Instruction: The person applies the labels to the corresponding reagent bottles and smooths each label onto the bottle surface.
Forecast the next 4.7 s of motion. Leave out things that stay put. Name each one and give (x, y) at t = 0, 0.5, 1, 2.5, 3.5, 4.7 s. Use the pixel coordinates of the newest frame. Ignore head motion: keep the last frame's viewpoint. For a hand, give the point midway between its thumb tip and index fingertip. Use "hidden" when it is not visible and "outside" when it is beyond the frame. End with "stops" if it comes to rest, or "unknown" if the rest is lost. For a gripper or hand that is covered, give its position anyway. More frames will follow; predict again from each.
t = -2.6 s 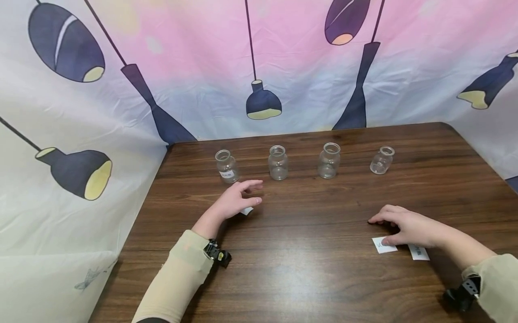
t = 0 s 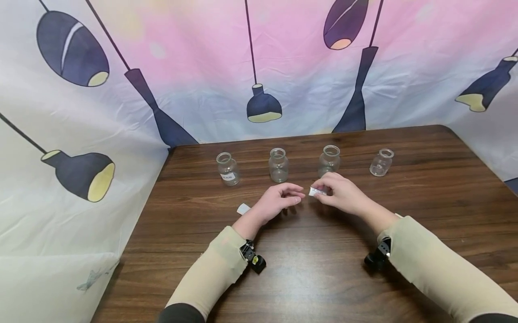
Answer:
white printed label: (316, 192) (306, 191) (300, 194) (295, 198) stops
left hand: (296, 195) (293, 192) (290, 190) (285, 193) stops
right hand: (308, 193) (296, 192) (293, 194) (289, 196) (288, 195) (293, 192)

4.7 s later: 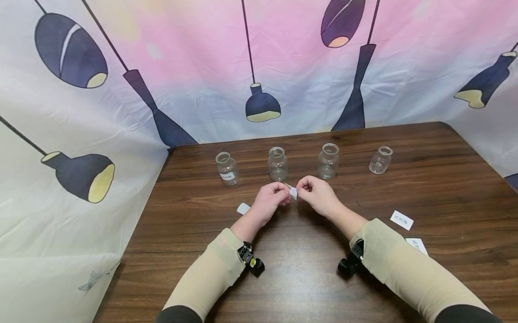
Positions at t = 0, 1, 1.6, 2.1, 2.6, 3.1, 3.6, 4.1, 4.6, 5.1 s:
white printed label: (294, 193) (301, 186) (300, 187) (298, 189) (298, 188) (293, 186) (290, 181) (285, 178) (283, 178) (280, 179)
white label backing paper: (288, 188) (275, 192) (263, 198) (253, 198) (253, 200) stops
left hand: (283, 193) (261, 195) (248, 201) (240, 203) (238, 199) (253, 191) (276, 188) (279, 183) (276, 181) (269, 179)
right hand: (293, 191) (305, 186) (304, 186) (302, 187) (302, 186) (297, 185) (293, 181) (283, 180) (279, 180) (282, 174)

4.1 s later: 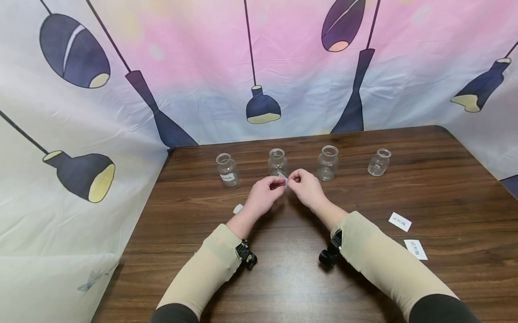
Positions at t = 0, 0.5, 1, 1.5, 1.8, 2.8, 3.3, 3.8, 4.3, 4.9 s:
left hand: (279, 184) (276, 182) (269, 180) (269, 178) (268, 176) (264, 173) (264, 172) (262, 171) (264, 165) (263, 165)
right hand: (283, 181) (279, 181) (282, 175) (281, 177) (280, 175) (279, 173) (278, 173) (280, 173) (279, 164) (278, 164)

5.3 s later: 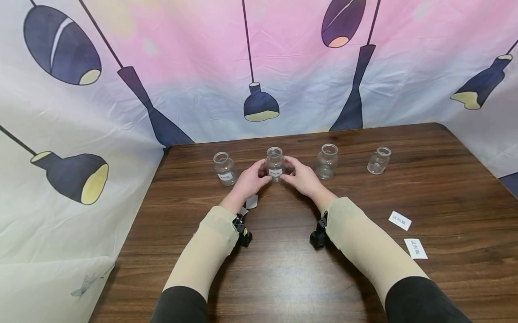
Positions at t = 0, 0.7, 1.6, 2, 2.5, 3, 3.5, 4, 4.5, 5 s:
left hand: (264, 167) (265, 169) (262, 164) (260, 165) (258, 172) (257, 183) (250, 192) (241, 193) stops
right hand: (276, 166) (276, 169) (276, 166) (279, 166) (289, 175) (299, 189) (320, 191) (341, 192) (372, 197) (385, 209)

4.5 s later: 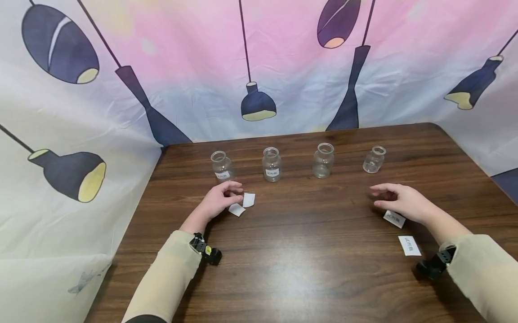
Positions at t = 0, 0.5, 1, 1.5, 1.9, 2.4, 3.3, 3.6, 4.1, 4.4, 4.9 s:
white printed label: (394, 218) (394, 218) (391, 214) (391, 213) (386, 208) (362, 196) (321, 187) (318, 186) (311, 188) (308, 188) (305, 188)
left hand: (236, 192) (237, 192) (237, 192) (242, 190) (250, 190) (265, 189) (285, 185) (289, 184) stops
right hand: (367, 195) (380, 207) (381, 207) (381, 214) (375, 208) (351, 196) (310, 186) (306, 186) (299, 188) (297, 188) (295, 187)

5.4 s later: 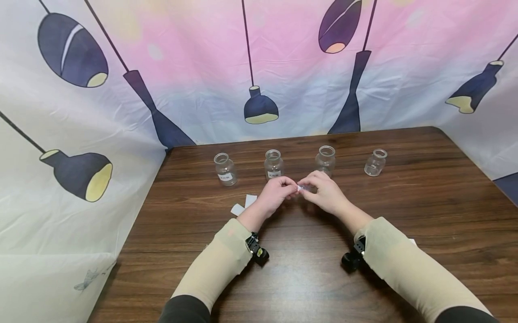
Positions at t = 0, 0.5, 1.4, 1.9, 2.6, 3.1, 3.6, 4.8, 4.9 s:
white label backing paper: hidden hidden hidden hidden hidden (293, 184) (282, 186) (257, 200) (256, 200)
left hand: (291, 188) (292, 187) (290, 187) (290, 187) (287, 187) (280, 186) (268, 187) (241, 198) (240, 197)
right hand: (293, 188) (294, 189) (292, 188) (291, 188) (293, 186) (300, 181) (307, 179) (313, 180) (314, 180)

